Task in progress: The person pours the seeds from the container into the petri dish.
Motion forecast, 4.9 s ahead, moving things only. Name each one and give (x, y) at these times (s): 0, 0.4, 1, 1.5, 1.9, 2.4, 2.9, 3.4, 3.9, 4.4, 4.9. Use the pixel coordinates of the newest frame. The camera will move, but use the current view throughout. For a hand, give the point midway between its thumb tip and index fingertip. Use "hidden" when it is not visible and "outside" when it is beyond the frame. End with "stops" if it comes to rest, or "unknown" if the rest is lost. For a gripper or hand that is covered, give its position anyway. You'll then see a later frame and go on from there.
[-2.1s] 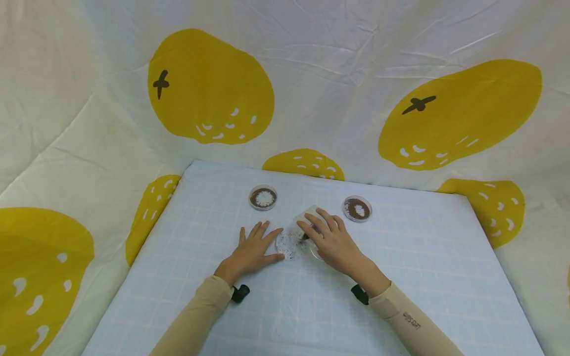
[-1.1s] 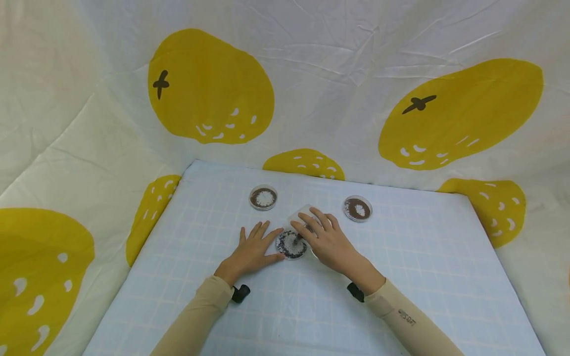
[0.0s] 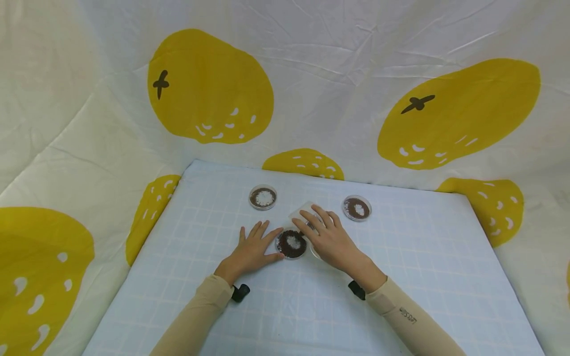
clear plastic seed container: (307, 221) (311, 222) (317, 225) (324, 225) (333, 225) (351, 223) (373, 220) (396, 219) (411, 219) stops
right hand: (302, 233) (308, 232) (316, 229) (327, 225) (339, 226) (356, 226) (378, 224) (405, 220) (417, 221) (419, 223) (422, 221)

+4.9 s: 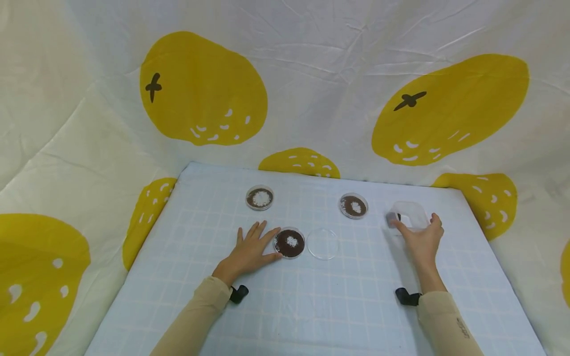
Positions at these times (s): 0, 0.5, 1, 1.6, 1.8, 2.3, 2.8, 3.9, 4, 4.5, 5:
right hand: (418, 217) (407, 215) (375, 222) (349, 235) (340, 240) (332, 246) stops

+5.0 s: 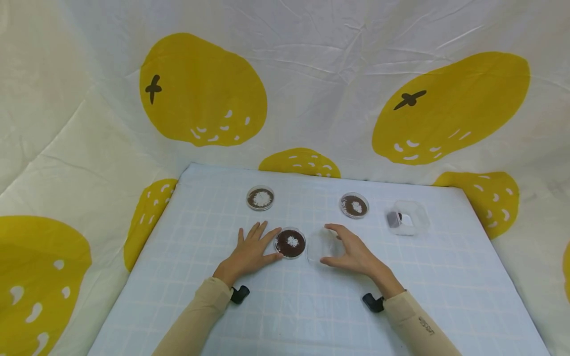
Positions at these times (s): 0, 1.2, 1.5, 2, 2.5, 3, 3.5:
clear petri dish lid: (322, 246) (307, 241) (302, 240) (294, 240) (288, 242) stops
right hand: (323, 244) (300, 240) (296, 239) (290, 241) (284, 242) stops

